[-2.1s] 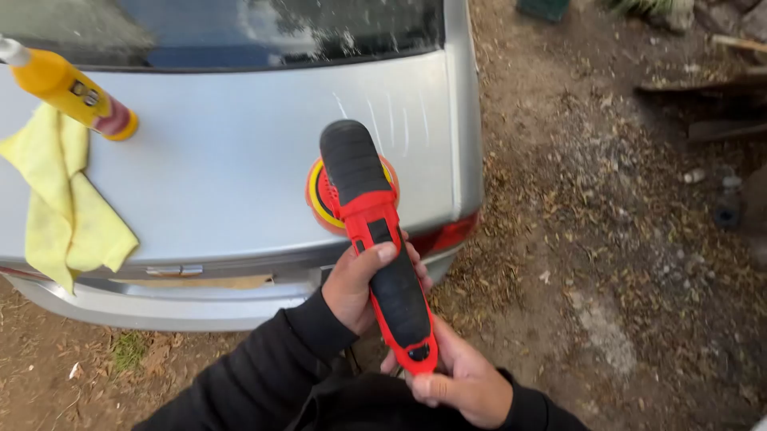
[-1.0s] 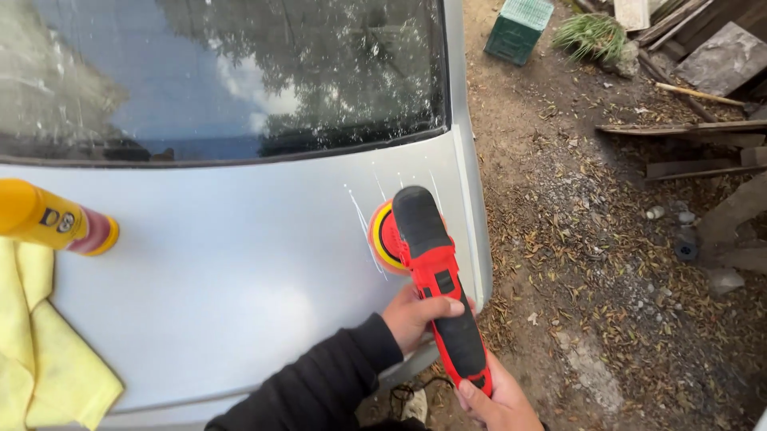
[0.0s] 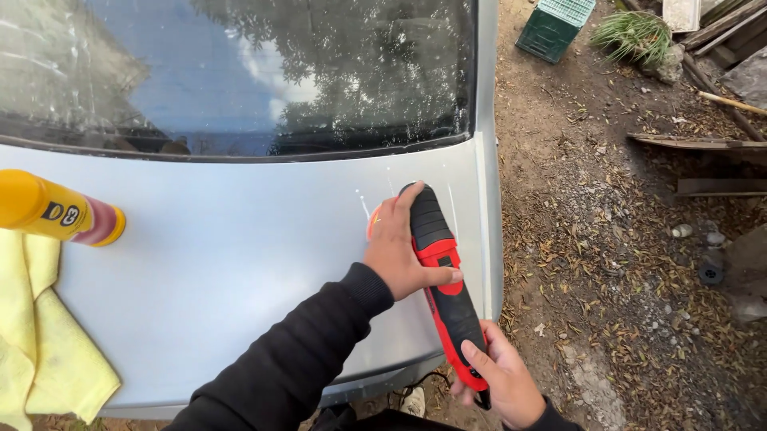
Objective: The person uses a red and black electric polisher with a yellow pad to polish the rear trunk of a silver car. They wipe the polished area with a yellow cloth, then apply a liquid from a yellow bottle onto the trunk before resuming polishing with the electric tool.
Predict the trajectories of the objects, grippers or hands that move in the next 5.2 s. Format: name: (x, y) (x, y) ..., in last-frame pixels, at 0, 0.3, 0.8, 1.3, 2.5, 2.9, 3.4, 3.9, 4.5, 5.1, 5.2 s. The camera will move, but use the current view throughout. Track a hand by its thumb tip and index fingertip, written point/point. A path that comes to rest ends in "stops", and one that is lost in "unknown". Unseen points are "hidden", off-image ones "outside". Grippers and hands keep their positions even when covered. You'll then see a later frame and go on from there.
red and black electric polisher: (443, 272) (449, 267) (448, 281) (438, 289) hidden (435, 296) (451, 289) (444, 278) (444, 277) (424, 280) (419, 277)
left hand: (457, 278)/(416, 183) (450, 215)/(433, 186) (440, 212)/(432, 206) (432, 221)/(425, 214) unknown
right hand: (467, 341)/(459, 331) (470, 330)/(466, 321) (465, 348)/(460, 332) outside/(482, 412) (715, 377)/(710, 391) (586, 410)/(573, 373) (475, 350)/(468, 338) (470, 340)/(462, 322) (466, 340)/(455, 335) (452, 344)/(441, 331) (449, 342)/(437, 329)

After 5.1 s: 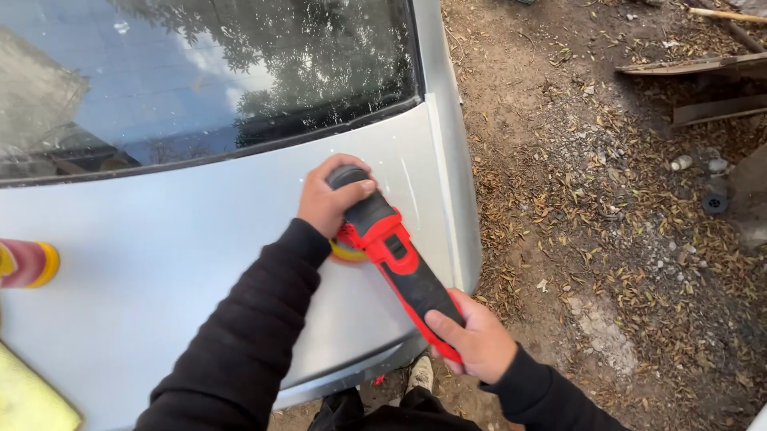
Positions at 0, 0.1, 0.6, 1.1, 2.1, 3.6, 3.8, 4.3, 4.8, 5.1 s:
red and black electric polisher: (394, 251) (387, 249) (409, 244) (400, 248) (453, 240) (442, 193) (436, 187) (339, 204) (400, 293) (432, 241)
left hand: (369, 187)/(368, 176) (361, 186)/(358, 174) (380, 184)/(378, 173) (367, 182)/(367, 172) (428, 174)/(425, 165) (419, 127)/(417, 117) (420, 122)/(419, 114) (309, 141)/(313, 132) (364, 229)/(363, 213) (411, 175)/(408, 164)
right hand: (430, 313)/(421, 301) (426, 313)/(416, 299) (446, 308)/(436, 298) (437, 309)/(431, 303) (485, 299)/(473, 294) (468, 252)/(459, 255) (462, 247)/(455, 255) (375, 266)/(374, 264) (443, 358)/(430, 326) (465, 304)/(451, 286)

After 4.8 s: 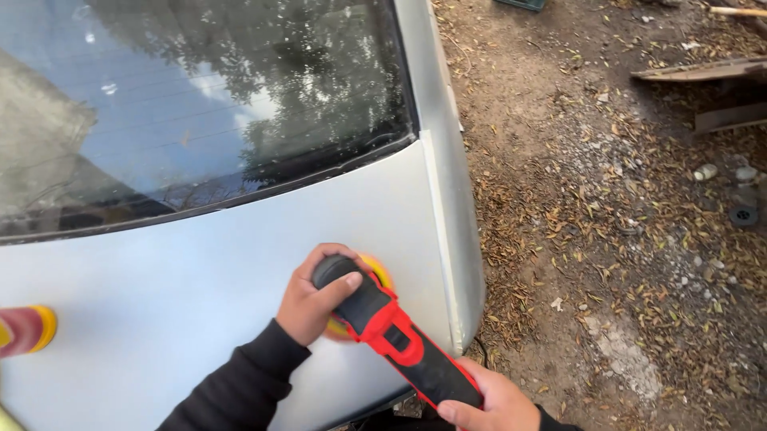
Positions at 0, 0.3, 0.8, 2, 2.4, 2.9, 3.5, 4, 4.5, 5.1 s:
red and black electric polisher: (395, 339) (428, 282) (432, 215) (441, 253) (382, 295) (381, 328) (430, 267) (423, 210) (388, 239) (357, 243)
left hand: (354, 276)/(353, 257) (402, 215)/(400, 202) (413, 145)/(412, 139) (424, 183)/(423, 175) (360, 225)/(362, 214) (341, 265)/(341, 250) (412, 197)/(411, 190) (407, 139)/(411, 135) (371, 167)/(379, 161) (336, 170)/(346, 162)
right hand: (444, 407)/(431, 368) (464, 350)/(452, 326) (459, 276)/(453, 287) (479, 331)/(462, 307) (421, 385)/(410, 338) (439, 409)/(421, 361) (465, 350)/(452, 316) (451, 288)/(441, 272) (414, 329)/(411, 309) (389, 338)/(385, 313)

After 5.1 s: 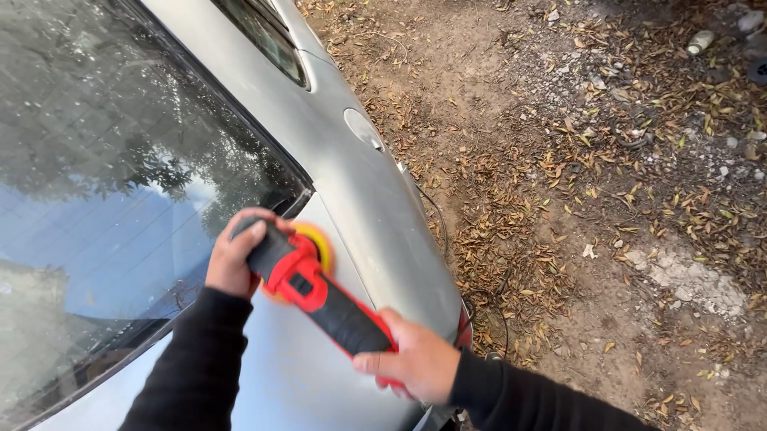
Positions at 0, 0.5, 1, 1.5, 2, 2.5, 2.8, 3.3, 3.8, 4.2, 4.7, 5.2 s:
red and black electric polisher: (303, 286) (329, 344) (384, 260) (388, 293) (309, 312) (299, 299) (323, 342) (384, 337) (332, 277) (327, 257) (343, 245) (341, 256)
left hand: (259, 230)/(270, 217) (270, 288)/(280, 273) (335, 206)/(336, 199) (318, 250)/(319, 239) (250, 269)/(252, 258) (245, 252)/(248, 240) (261, 298)/(264, 282) (312, 295)/(312, 279) (280, 231)/(281, 220) (278, 208)/(279, 197) (298, 194)/(300, 182) (297, 203)/(302, 191)
right hand: (359, 363)/(361, 337) (401, 391)/(387, 380) (451, 343)/(439, 298) (466, 363)/(458, 321) (381, 386)/(375, 347) (361, 378)/(363, 346) (400, 414)/(388, 368) (464, 407)/(446, 353) (397, 353)/(396, 325) (386, 333)/(386, 301) (396, 321)/(397, 298) (390, 334)/(391, 310)

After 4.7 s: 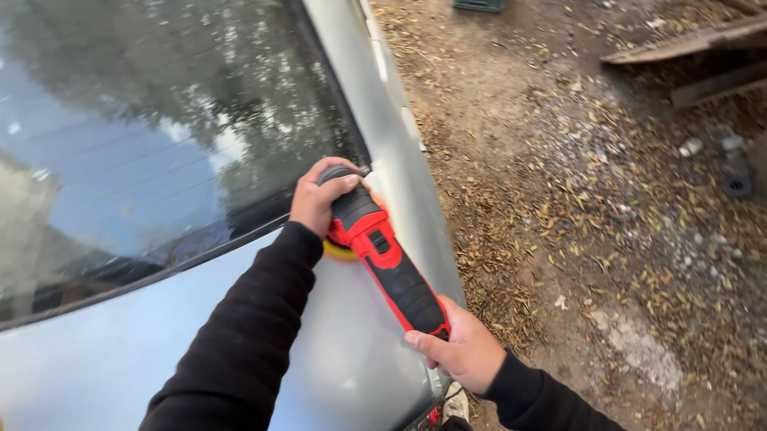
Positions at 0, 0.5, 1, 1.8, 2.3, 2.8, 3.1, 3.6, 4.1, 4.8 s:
red and black electric polisher: (379, 245) (375, 256) (387, 307) (360, 358) (360, 342) (374, 307) (370, 289) (371, 247) (370, 253) (353, 302)
left hand: (351, 181)/(355, 170) (348, 190)/(354, 179) (358, 238)/(363, 226) (324, 292)/(329, 276) (321, 275)/(324, 260) (343, 239)/(345, 226) (339, 224)/(342, 211) (341, 185)/(343, 175) (341, 189)/(344, 179) (321, 235)/(327, 222)
right hand: (411, 337)/(412, 313) (403, 348)/(404, 324) (421, 413)/(417, 367) outside/(401, 406) outside/(396, 387) (417, 408)/(407, 361) (413, 386)/(404, 348) (409, 337)/(404, 316) (403, 343)/(396, 318) (396, 400)/(391, 359)

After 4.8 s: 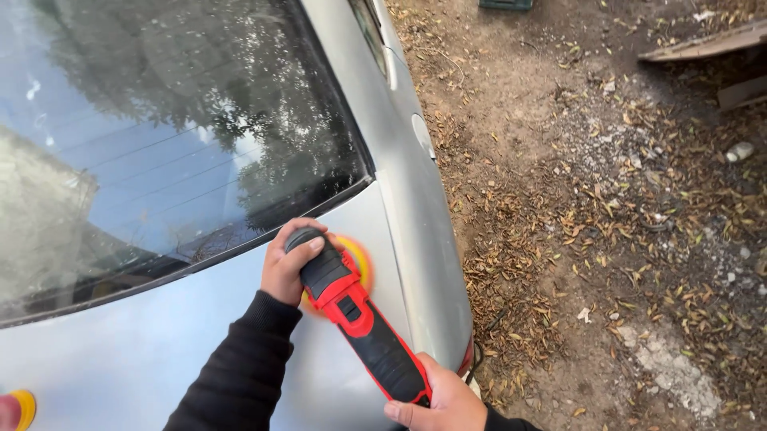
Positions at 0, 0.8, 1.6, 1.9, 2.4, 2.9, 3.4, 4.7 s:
red and black electric polisher: (349, 309) (310, 281) (327, 282) (371, 269) (382, 297) (300, 344) (362, 339) (331, 396)
left hand: (316, 243)/(322, 229) (280, 216)/(288, 206) (291, 218)/(301, 205) (341, 202)/(348, 192) (356, 228)/(363, 218) (252, 283)/(265, 267) (313, 279)/(323, 264) (275, 336)/(287, 315)
right hand: (392, 409)/(389, 366) (344, 365)/(349, 348) (361, 372)/(365, 351) (403, 357)/(403, 337) (412, 393)/(410, 363) outside/(350, 388) outside/(407, 385) outside/(385, 424)

